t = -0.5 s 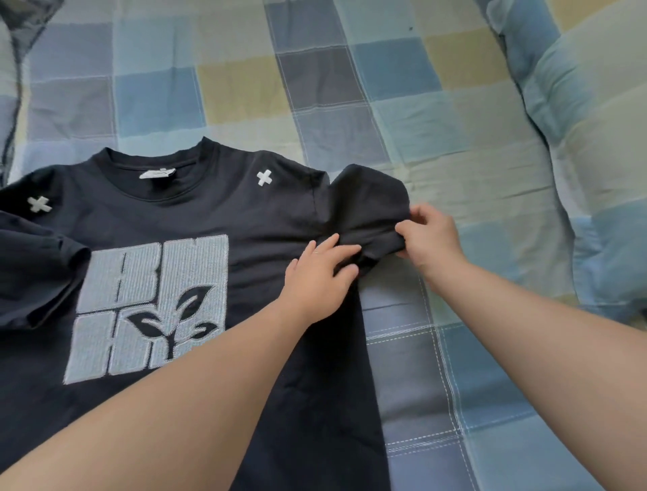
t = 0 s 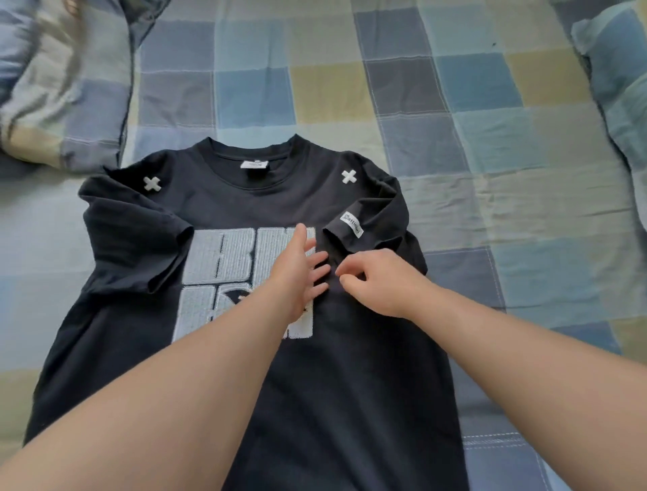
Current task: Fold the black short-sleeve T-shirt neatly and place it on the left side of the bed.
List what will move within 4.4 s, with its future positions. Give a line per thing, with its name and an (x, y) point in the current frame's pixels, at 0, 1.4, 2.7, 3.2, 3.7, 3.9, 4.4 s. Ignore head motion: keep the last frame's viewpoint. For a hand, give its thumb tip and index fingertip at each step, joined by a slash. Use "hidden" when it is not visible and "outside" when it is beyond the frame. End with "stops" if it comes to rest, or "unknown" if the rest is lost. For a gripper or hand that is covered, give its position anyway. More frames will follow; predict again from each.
black short-sleeve T-shirt: (251, 324) (228, 406) outside (182, 398) (228, 364) (235, 361) (236, 366)
left hand: (304, 226)/(319, 241) outside outside outside (67, 349)/(14, 359) (78, 355)/(63, 355) (74, 354)/(62, 365)
right hand: (343, 273)/(332, 276) outside outside (446, 270)/(451, 272) (313, 348)/(338, 305) (332, 339)/(372, 304) (378, 355)/(417, 340)

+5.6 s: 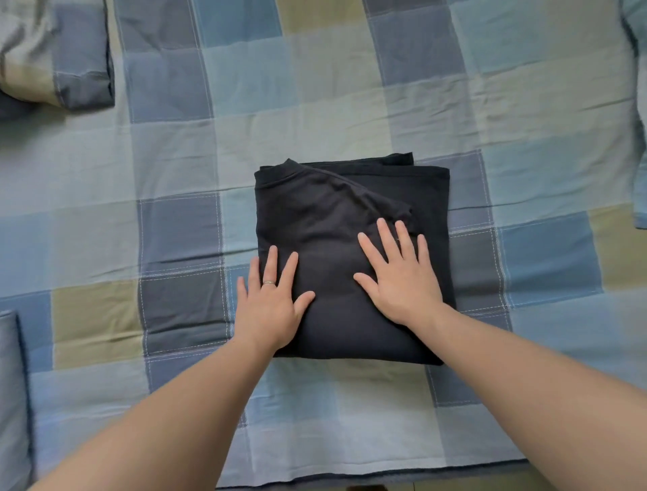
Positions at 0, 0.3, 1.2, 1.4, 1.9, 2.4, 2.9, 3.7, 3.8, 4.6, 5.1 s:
black short-sleeve T-shirt: (352, 258) (355, 260) (353, 271) (349, 288) (343, 295) (365, 316) (360, 322) (349, 324) (352, 325) (241, 350) outside
left hand: (311, 289)/(293, 252) (301, 256)/(256, 215) (268, 250)/(274, 231) (267, 306)/(282, 306) (325, 255)/(302, 273) (384, 275)/(398, 266) (391, 355)/(404, 337) (329, 343)/(329, 286) (332, 347)/(329, 284) (155, 367)/(158, 357) outside
right hand: (357, 270)/(364, 230) (380, 237)/(423, 189) (431, 258)/(427, 237) (447, 326)/(435, 309) (365, 330)/(388, 278) (459, 224)/(425, 253) (448, 301)/(433, 289) (359, 336)/(373, 281) (361, 332)/(383, 272) (302, 301)/(321, 282) outside

